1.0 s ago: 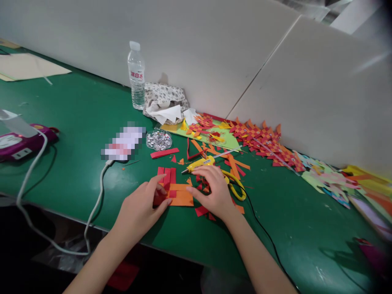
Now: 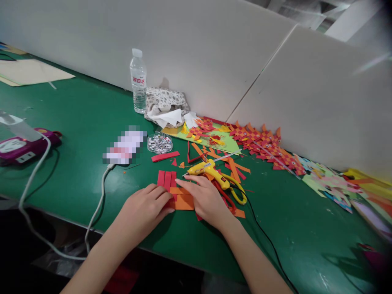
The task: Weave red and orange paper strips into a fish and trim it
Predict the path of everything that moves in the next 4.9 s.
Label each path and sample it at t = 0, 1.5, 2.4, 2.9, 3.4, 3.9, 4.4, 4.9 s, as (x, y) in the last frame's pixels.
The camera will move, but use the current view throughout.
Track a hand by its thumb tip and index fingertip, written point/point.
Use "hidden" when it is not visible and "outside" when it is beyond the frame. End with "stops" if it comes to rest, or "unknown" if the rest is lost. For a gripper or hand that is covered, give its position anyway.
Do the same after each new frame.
red and orange woven paper fish: (175, 193) (184, 186) (185, 202) (192, 184) (214, 168) (191, 182) (203, 173) (208, 169)
left hand: (170, 206)/(172, 200) (184, 181)/(171, 169) (176, 183)/(176, 174) (183, 183)/(182, 189) unknown
right hand: (197, 192)/(178, 181) (196, 188)/(204, 163) (189, 202)/(192, 173) (199, 184)/(207, 163) (223, 170)/(235, 161) (197, 185)/(206, 165) (212, 175)/(222, 162) (213, 173)/(224, 163)

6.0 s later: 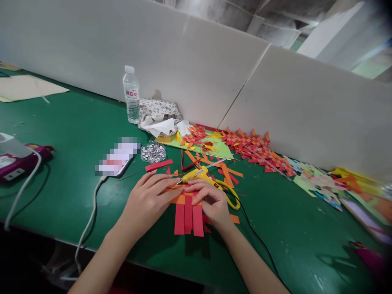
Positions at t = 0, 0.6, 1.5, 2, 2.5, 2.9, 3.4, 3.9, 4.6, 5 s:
red and orange woven paper fish: (187, 207) (202, 198) (208, 194) (190, 180) (150, 170) (150, 170) (157, 174) (197, 192) (190, 189) (187, 183)
yellow hot glue gun: (198, 174) (198, 174) (198, 174) (199, 175) (199, 176) (202, 175) (214, 168) (208, 168) (232, 165) (229, 171)
left hand: (173, 194)/(183, 191) (151, 188)/(155, 187) (155, 184)/(157, 181) (182, 200)/(181, 192) (148, 174)/(149, 170) (153, 181)/(148, 173) (156, 184)/(155, 180) (179, 194)/(186, 191) (172, 194)/(178, 191) (169, 189)/(174, 185)
right hand: (195, 195)/(193, 205) (208, 188)/(212, 194) (208, 186)/(211, 187) (197, 184)/(195, 179) (201, 183)/(203, 185) (205, 182)/(210, 174) (215, 175)/(223, 172) (210, 179)/(219, 174) (228, 170)/(239, 170) (229, 173)/(236, 172)

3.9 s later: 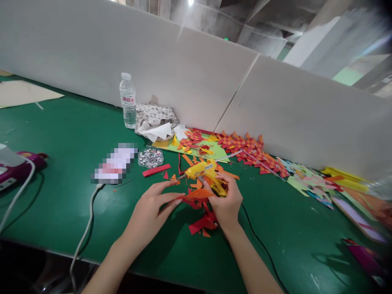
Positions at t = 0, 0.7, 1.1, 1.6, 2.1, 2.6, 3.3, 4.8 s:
red and orange woven paper fish: (195, 196) (188, 193) (185, 187) (184, 184) (190, 175) (195, 169) (186, 164) (192, 177)
yellow hot glue gun: (205, 171) (228, 168) (225, 174) stops
red and yellow handled scissors: (209, 209) (209, 209) (209, 209) (209, 193) (233, 168) (223, 167) (208, 165) (202, 170)
left hand: (177, 199)/(184, 196) (170, 199)/(176, 196) (167, 194)/(172, 190) (166, 188)/(171, 185) (180, 172)/(180, 171) (186, 169)/(181, 169) (184, 162)/(182, 164) (191, 176)/(191, 175)
right hand: (207, 183)/(216, 178) (225, 173)/(235, 173) (225, 176)/(232, 174) (223, 206)/(215, 188) (224, 177)/(230, 173) (215, 181)/(221, 182) (209, 191)/(214, 183) (200, 197)/(209, 189)

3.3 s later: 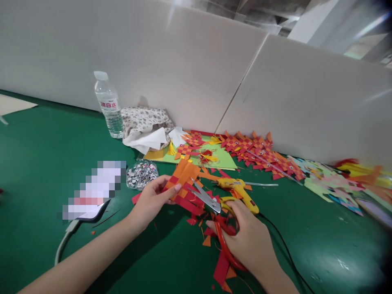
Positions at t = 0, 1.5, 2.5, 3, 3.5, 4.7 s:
red and orange woven paper fish: (186, 186) (195, 206) (193, 208) (193, 209) (193, 208) (187, 198)
red and yellow handled scissors: (219, 216) (210, 215) (209, 217) (209, 217) (209, 217) (221, 204)
left hand: (182, 186)/(180, 186) (193, 205)/(193, 202) (191, 200)/(196, 201) (191, 201)/(196, 203) (191, 199)/(197, 201) (184, 189)/(184, 190)
right hand: (217, 219)/(223, 207) (207, 229)/(217, 216) (207, 232)/(216, 225) (207, 231)/(216, 225) (207, 230)/(215, 223) (221, 210)/(232, 216)

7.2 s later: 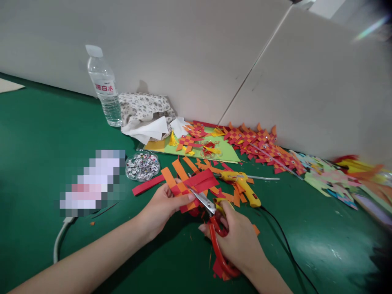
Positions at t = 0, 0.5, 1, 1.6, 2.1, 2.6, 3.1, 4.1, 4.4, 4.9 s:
red and orange woven paper fish: (187, 187) (187, 186) (186, 187) (185, 187) (183, 183) (185, 181) (185, 179) (194, 204) (195, 248) (195, 218)
red and yellow handled scissors: (214, 216) (214, 215) (214, 213) (214, 213) (220, 208) (238, 204) (240, 207) (264, 210) (253, 210) (254, 207)
left hand: (198, 195)/(194, 186) (197, 196)/(193, 185) (197, 193)/(193, 184) (197, 194)/(193, 185) (192, 188)/(188, 182) (186, 179)/(185, 175) (180, 173)/(186, 177) (188, 184)/(185, 190) (204, 223)/(199, 230) (200, 209)/(198, 196)
right hand: (201, 223)/(217, 218) (202, 222)/(218, 220) (206, 219)/(218, 219) (205, 216)/(218, 217) (210, 213)/(223, 212) (226, 203)/(232, 207) (227, 208)/(226, 198) (242, 207)/(240, 206) (219, 214)/(228, 207) (220, 208)/(232, 207)

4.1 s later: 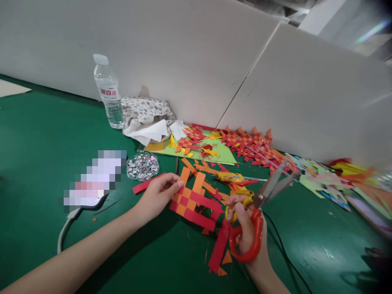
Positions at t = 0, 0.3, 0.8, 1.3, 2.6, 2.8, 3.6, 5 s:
red and orange woven paper fish: (191, 201) (192, 242) (192, 214) (197, 181) (187, 180) (176, 169) (173, 171) (166, 176)
red and yellow handled scissors: (255, 206) (245, 206) (246, 203) (245, 201) (235, 214) (222, 211) (209, 216) (210, 217)
left hand: (186, 182)/(183, 188) (200, 219)/(196, 225) (196, 205)/(195, 194) (175, 170)/(190, 180) (201, 205)/(195, 199) (194, 192)/(189, 184) (193, 195)/(189, 184) (182, 182)/(184, 189)
right hand: (235, 203)/(234, 203) (214, 210)/(223, 204) (215, 205)/(227, 204) (217, 205)/(227, 203) (207, 215)/(217, 214) (205, 216)/(217, 202) (196, 222)/(212, 209) (196, 224)/(210, 217)

